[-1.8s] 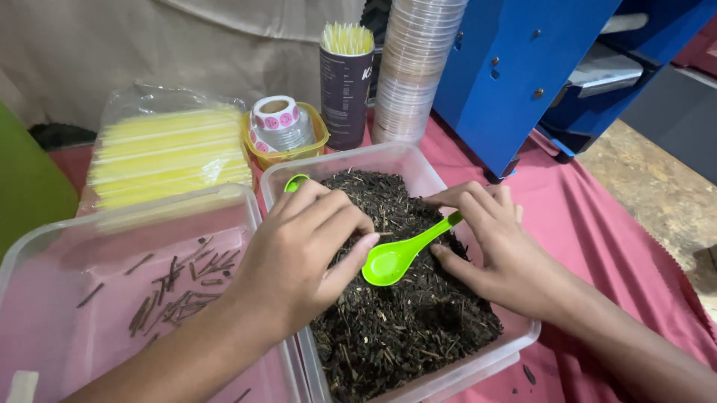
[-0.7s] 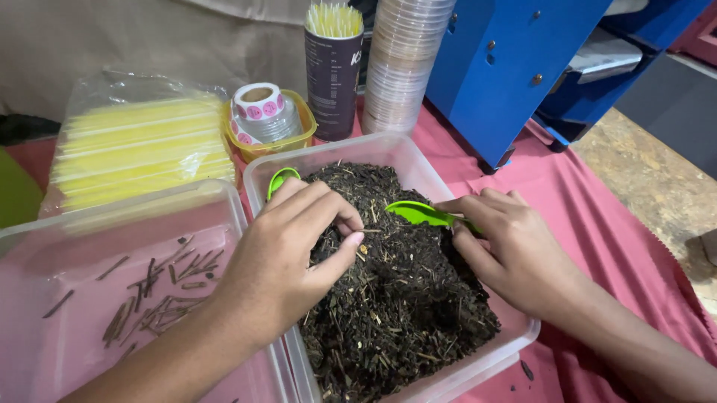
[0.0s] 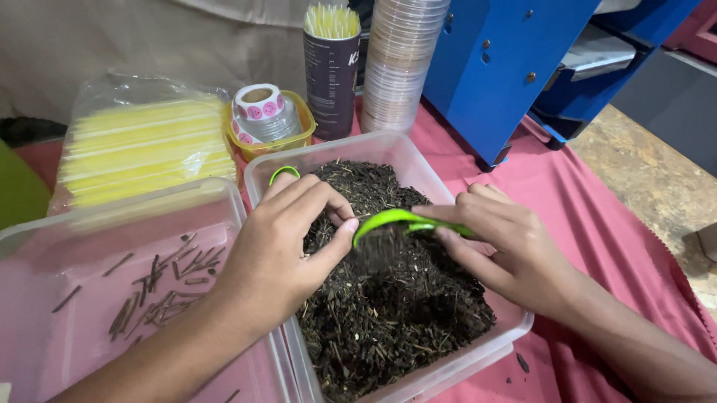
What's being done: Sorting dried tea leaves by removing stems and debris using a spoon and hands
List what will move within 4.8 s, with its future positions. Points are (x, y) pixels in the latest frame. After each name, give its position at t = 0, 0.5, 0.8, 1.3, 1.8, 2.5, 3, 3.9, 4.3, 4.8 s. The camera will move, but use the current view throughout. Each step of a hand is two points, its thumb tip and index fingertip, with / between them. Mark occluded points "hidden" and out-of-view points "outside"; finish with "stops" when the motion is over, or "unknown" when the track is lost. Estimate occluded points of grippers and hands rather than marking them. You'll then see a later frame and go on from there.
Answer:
green plastic soup spoon: (408, 221) (404, 234) (420, 193) (421, 210) (413, 225) (406, 255) (424, 195) (412, 225) (404, 250) (426, 184)
thin light brown tea stem: (361, 217) (347, 210) (348, 208) (352, 208) (351, 207) stops
left hand: (353, 224)/(344, 227) (342, 210)/(335, 215) (341, 211)/(334, 216) (342, 211)/(335, 216) (339, 212)/(335, 217) (338, 213)/(333, 217) (339, 213)/(334, 218) (339, 213)/(334, 219) (339, 213)/(334, 217) (336, 212)/(332, 214)
right hand: (441, 239)/(415, 211) (438, 252)/(410, 221) (452, 214)/(430, 185) (448, 227)/(423, 208) (445, 237)/(408, 211) (433, 272)/(406, 249) (455, 218)/(430, 187) (457, 245)/(428, 218) (439, 255)/(405, 237) (463, 217)/(435, 178)

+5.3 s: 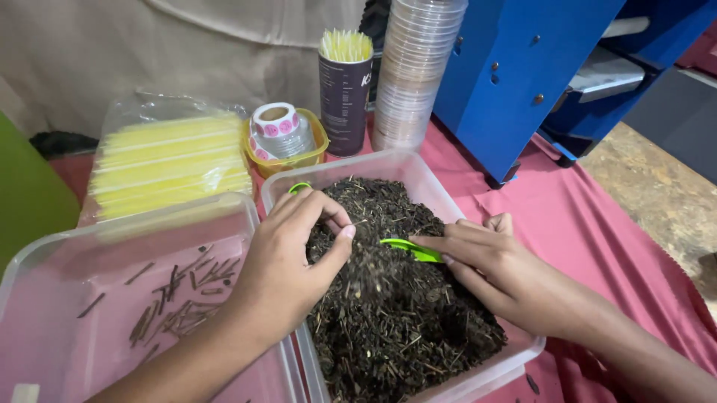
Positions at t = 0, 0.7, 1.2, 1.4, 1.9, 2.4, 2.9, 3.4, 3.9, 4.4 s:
green plastic soup spoon: (420, 250) (423, 224) (427, 230) (429, 229) (430, 234) (432, 240) (432, 240) (432, 240) (444, 213) (437, 221)
thin light brown tea stem: (358, 226) (359, 226) (359, 222) (359, 221) (319, 269) hidden hidden hidden hidden hidden
left hand: (348, 231)/(343, 232) (348, 230)/(344, 231) (346, 231)/(344, 231) (354, 228)/(344, 226) (307, 272)/(295, 277) (203, 304)/(208, 284) (208, 297)/(202, 285) (367, 258)/(372, 255) (403, 242)/(408, 235) (343, 188)/(352, 191)
right hand: (450, 261)/(412, 237) (465, 240)/(431, 214) (467, 249)/(433, 223) (467, 244)/(438, 218) (341, 303)/(325, 248) (216, 301)/(223, 281) (248, 249)/(250, 231) (445, 252)/(463, 236) (474, 239)/(458, 205) (473, 241)/(452, 223)

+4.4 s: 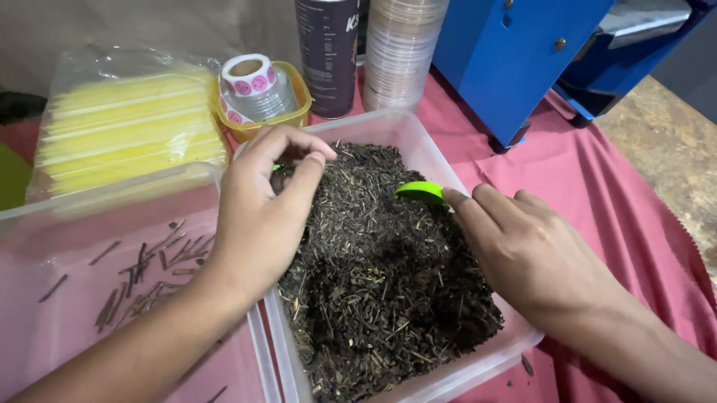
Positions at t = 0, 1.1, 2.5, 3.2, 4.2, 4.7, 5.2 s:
green plastic soup spoon: (432, 193) (397, 237) (439, 214) (361, 157) (332, 218) (381, 131) (363, 189)
left hand: (319, 156)/(330, 160) (322, 169)/(337, 158) (349, 195)/(352, 181) (291, 150)/(306, 151) (287, 147)/(288, 133) (291, 151)/(296, 139) (292, 151)/(297, 141)
right hand: (472, 215)/(449, 195) (455, 249)/(420, 225) (470, 225)/(441, 205) (386, 174)/(373, 155) (375, 227)/(332, 204) (430, 138)/(404, 129) (394, 187)/(372, 187)

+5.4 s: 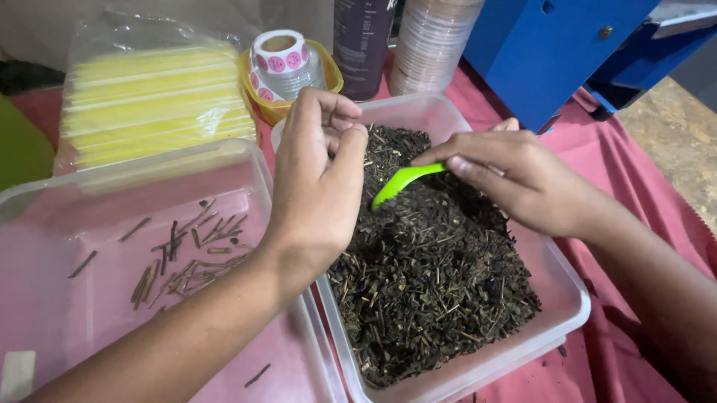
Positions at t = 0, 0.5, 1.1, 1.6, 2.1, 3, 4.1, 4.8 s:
green plastic soup spoon: (407, 177) (428, 224) (420, 260) (467, 198) (482, 267) (521, 251) (493, 186) (482, 198)
left hand: (353, 129)/(355, 116) (358, 134)/(363, 123) (360, 131)/(365, 123) (356, 133)/(364, 123) (354, 135)/(364, 122) (359, 137)/(372, 128) (375, 166)/(396, 152) (394, 184)/(406, 165)
right hand: (451, 166)/(415, 157) (466, 205)/(429, 207) (472, 237)/(427, 236) (512, 179)/(473, 167) (500, 223)/(477, 239) (525, 202)/(516, 225) (527, 146)/(500, 160) (519, 160)/(494, 160)

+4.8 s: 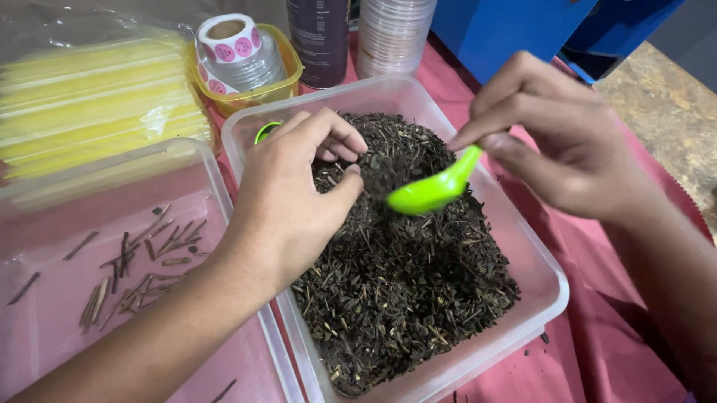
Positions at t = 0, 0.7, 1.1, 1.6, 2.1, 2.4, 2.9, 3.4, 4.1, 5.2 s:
green plastic soup spoon: (444, 186) (413, 204) (474, 206) (414, 214) (417, 212) (418, 206) (385, 178) (383, 176) (439, 259) (430, 257)
thin dark brown tea stem: hidden hidden hidden hidden hidden hidden hidden hidden (446, 136) (401, 177)
left hand: (351, 176)/(362, 155) (354, 176)/(368, 155) (358, 177)/(368, 156) (378, 177)/(377, 161) (422, 211)/(399, 186) (411, 234)/(401, 218) (396, 204)/(376, 197) (393, 201)/(375, 190) (436, 249)/(410, 238) (387, 179)/(384, 181)
right hand: (480, 141)/(454, 143) (444, 170)/(417, 178) (491, 143)/(459, 153) (437, 194)/(409, 188) (420, 202)/(406, 175) (419, 205)/(405, 177) (443, 204)/(435, 200) (442, 211)/(439, 192) (456, 134)/(455, 136) (424, 191)/(412, 176)

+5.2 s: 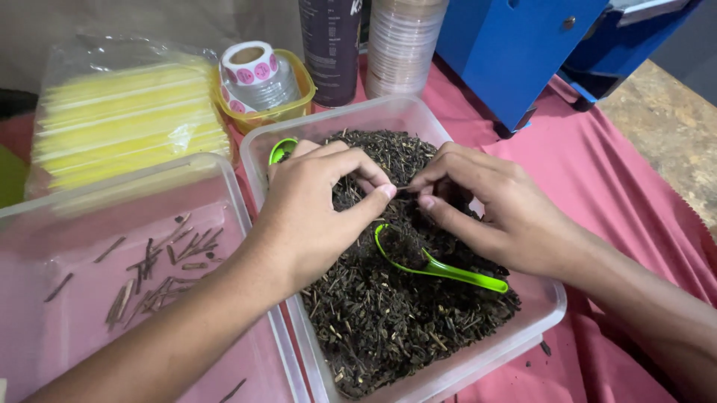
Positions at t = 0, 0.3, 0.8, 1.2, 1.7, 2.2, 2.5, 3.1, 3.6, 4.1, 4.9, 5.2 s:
green plastic soup spoon: (429, 264) (429, 264) (429, 264) (429, 264) (429, 264) (429, 264) (429, 264) (429, 269) (413, 247) (412, 171) (436, 142) (427, 150)
thin dark brown tea stem: (402, 189) (401, 187) (406, 192) (408, 194) (406, 196) (402, 192) (380, 176) (367, 155) (364, 151) (360, 142) stops
left hand: (389, 191)/(386, 194) (390, 186)/(386, 195) (393, 195)/(388, 196) (397, 205)/(389, 200) (390, 203)/(391, 197) (387, 204)/(384, 198) (375, 181)/(373, 178) (356, 162)/(359, 160) (356, 157)/(352, 153) stops
right hand: (423, 202)/(412, 189) (423, 200)/(415, 190) (425, 197)/(418, 193) (425, 197)/(421, 189) (425, 201)/(417, 193) (423, 202)/(416, 179) (436, 245)/(468, 250) (431, 262)/(462, 265) (423, 274)/(448, 252) (438, 186)/(452, 171) (451, 165)/(457, 147) (442, 171)/(449, 164)

